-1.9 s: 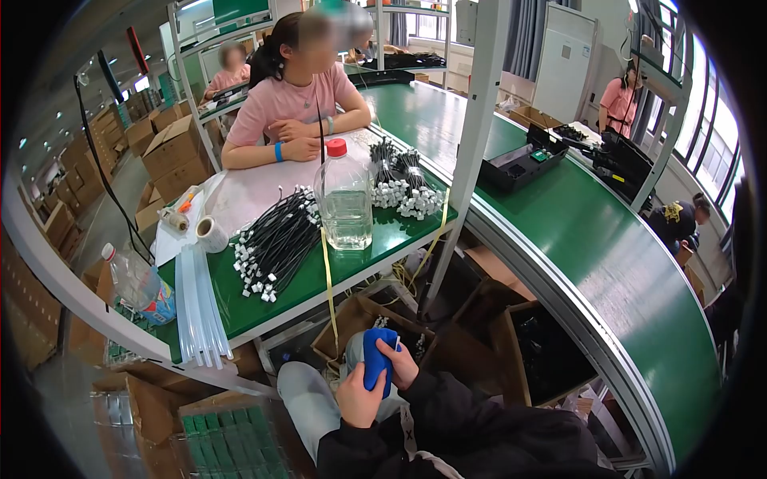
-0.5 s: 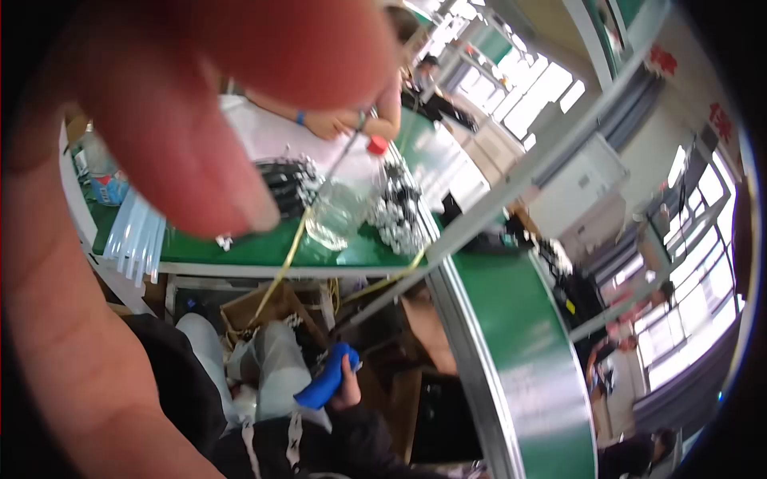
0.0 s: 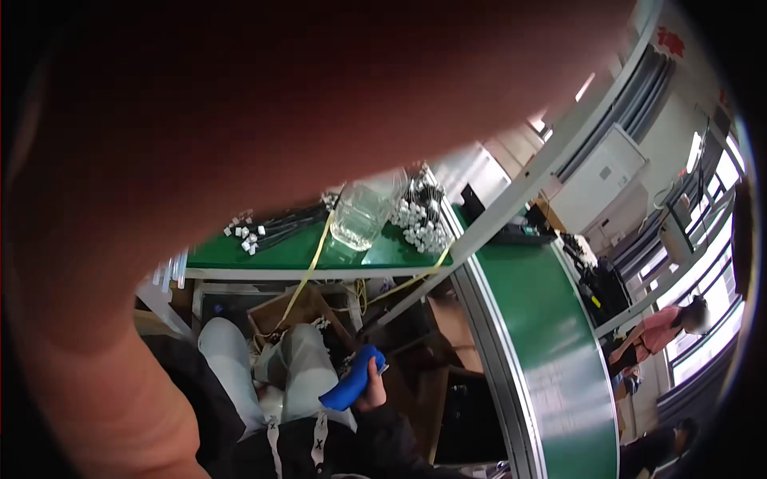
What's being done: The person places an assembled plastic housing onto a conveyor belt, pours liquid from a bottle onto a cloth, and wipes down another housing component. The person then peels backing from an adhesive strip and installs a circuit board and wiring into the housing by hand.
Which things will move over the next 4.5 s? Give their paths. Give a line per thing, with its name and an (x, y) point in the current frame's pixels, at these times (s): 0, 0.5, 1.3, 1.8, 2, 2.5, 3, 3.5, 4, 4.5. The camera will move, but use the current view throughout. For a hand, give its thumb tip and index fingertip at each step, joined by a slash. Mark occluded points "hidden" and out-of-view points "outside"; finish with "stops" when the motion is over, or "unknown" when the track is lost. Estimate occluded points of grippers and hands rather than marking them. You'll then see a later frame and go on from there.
blue cloth: (354, 380) (352, 378) (290, 381) (290, 380) (290, 380) (290, 381) (295, 385) outside outside outside
left hand: (409, 392)/(488, 280) (222, 371)/(187, 253) (265, 351)/(269, 355) (271, 354)/(274, 361) (271, 354)/(273, 363) (267, 352)/(266, 364) (266, 348)/(266, 358) (256, 343)/(260, 351) (261, 346)/(265, 355) (262, 346)/(267, 354)
right hand: (373, 357)/(359, 355) (375, 357)/(359, 357) (298, 355)/(283, 364) (297, 355)/(283, 362) (299, 355)/(284, 360) (295, 357)/(282, 367) (302, 365)/(300, 349) (540, 475)/(535, 475) outside outside

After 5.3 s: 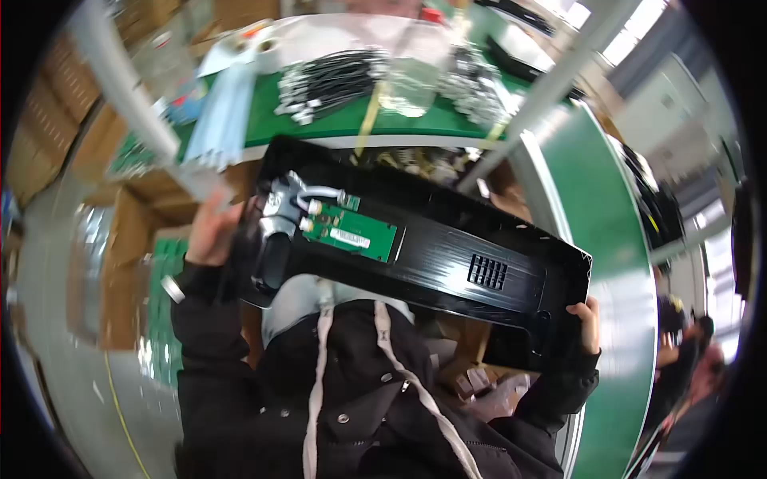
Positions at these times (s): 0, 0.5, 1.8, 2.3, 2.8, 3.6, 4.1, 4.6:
blue cloth: (510, 362) (430, 259) (390, 249) (333, 262) (362, 249) (465, 113) (443, 108) (444, 108)
black plastic housing with circuit board: (419, 251) (307, 255) (300, 262) (322, 263) (330, 251) (322, 266) (314, 265) (315, 241)
left hand: (230, 202)/(269, 203) (221, 297)/(208, 280) (235, 314)/(230, 279) (224, 294)/(223, 286) (232, 289)/(229, 272) (221, 287)/(230, 277) (226, 273)/(230, 279) (210, 258)/(204, 251)
right hand: (573, 308)/(569, 293) (428, 239)/(433, 229) (396, 236)/(398, 217) (334, 261)/(331, 245) (365, 254)/(364, 236) (458, 117)/(483, 104) (430, 131)/(438, 109) (376, 117)/(388, 123)

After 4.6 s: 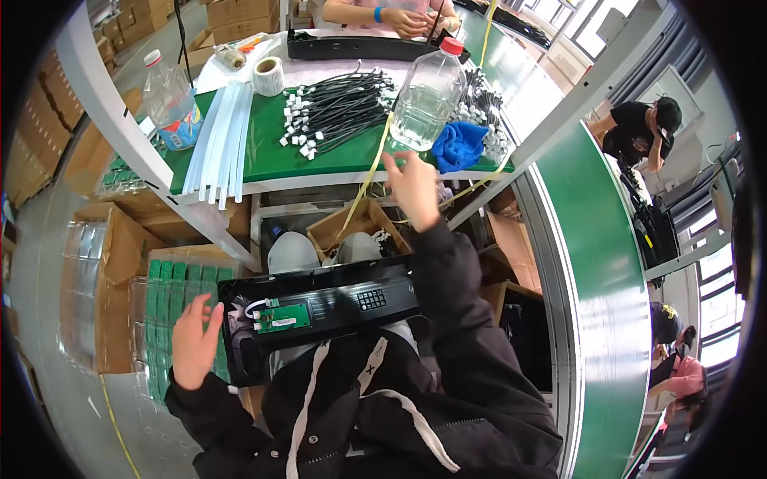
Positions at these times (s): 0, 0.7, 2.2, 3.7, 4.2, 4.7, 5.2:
long yellow backing tape: (375, 162) (369, 176) (363, 210) (412, 188) (412, 190) (409, 183) (352, 190)
short black adhesive strip: hidden hidden (357, 195) (460, 207) (424, 216) (406, 236) (389, 255)
left hand: (217, 309)/(209, 298) (344, 214)/(348, 198) (350, 223)/(353, 211) (411, 211)/(426, 215) (406, 216)/(422, 217) (398, 219)/(397, 214) (360, 253)/(370, 250)
right hand: (387, 155)/(398, 159) (333, 256)/(333, 251) (366, 217)/(364, 204) (448, 233)/(457, 226) (419, 227)/(427, 219) (400, 216)/(398, 217) (397, 248)/(376, 225)

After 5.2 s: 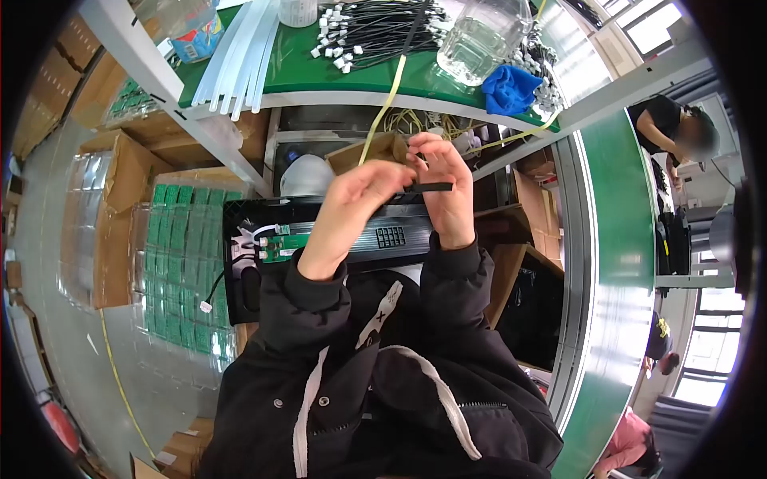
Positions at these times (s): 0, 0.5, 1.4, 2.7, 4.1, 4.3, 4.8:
black plastic housing with circuit board: (360, 245) (360, 245) (344, 245) (334, 253) (343, 239) stops
short black adhesive strip: (431, 187) (352, 193) (243, 244) (251, 234) (253, 232) stops
left hand: (399, 179)/(409, 178) (334, 207)/(331, 206) (265, 267)/(246, 240) (274, 267)/(256, 237) (275, 263)/(255, 235) (275, 262)/(255, 234) (276, 256)/(256, 231)
right hand: (445, 179)/(419, 150) (364, 201)/(363, 191) (272, 262)/(247, 249) (259, 231)/(259, 225) (254, 224)/(252, 222) stops

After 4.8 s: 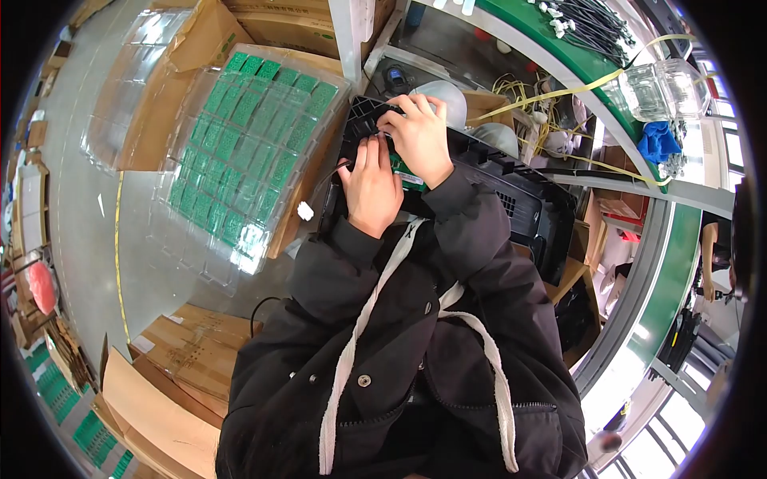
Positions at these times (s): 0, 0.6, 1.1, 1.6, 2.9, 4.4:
black plastic housing with circuit board: (461, 182) (462, 182) (464, 184) (467, 183) (667, 236) hidden
long yellow backing tape: (545, 97) (545, 97) (545, 97) (545, 97) (545, 97) (635, 111)
left hand: (393, 174)/(383, 137) (395, 172)/(387, 138) (395, 168)/(389, 144) (391, 170)/(386, 144) (528, 270)/(571, 261) (658, 125)/(658, 120)
right hand: (386, 128)/(386, 126) (386, 128)/(390, 125) (387, 127)/(390, 120) (383, 131)/(392, 109) (632, 281)/(637, 285) (703, 265)/(706, 259)

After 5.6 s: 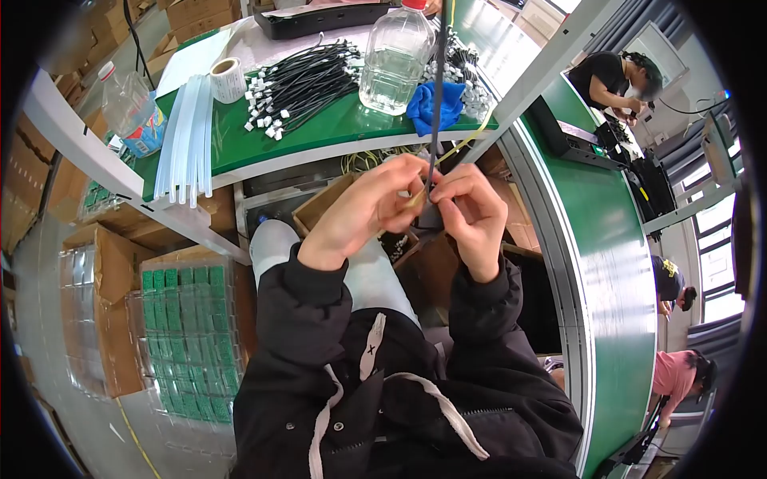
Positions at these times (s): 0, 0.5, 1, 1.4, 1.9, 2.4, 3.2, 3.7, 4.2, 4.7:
blue cloth: (435, 107) (435, 107) (435, 107) (435, 107) (435, 107) (435, 107) (433, 112) (419, 177) (378, 216) (347, 231)
long yellow backing tape: (419, 195) (402, 143) (417, 156) (412, 159) (363, 137) (329, 141) stops
short black adhesive strip: (431, 170) (439, 196) (426, 185) (415, 190) (402, 196) (390, 201) (294, 160) (307, 156) (284, 152) (277, 163)
left hand: (411, 162)/(432, 180) (397, 154)/(421, 158) (407, 172)/(429, 175) (414, 174)/(421, 164) (374, 162)/(361, 148) (393, 225)/(394, 221) (300, 208)/(287, 171) (382, 219)/(315, 163) (363, 212)/(294, 165) (340, 217)/(271, 176)
right hand: (437, 203)/(437, 197) (462, 192)/(461, 183) (419, 193)/(434, 165) (426, 181)/(434, 175) (434, 176)/(413, 164) (406, 217)/(393, 176) (443, 97)/(439, 85) (430, 158)/(429, 135) (379, 200)/(372, 151) (364, 221)/(366, 190)

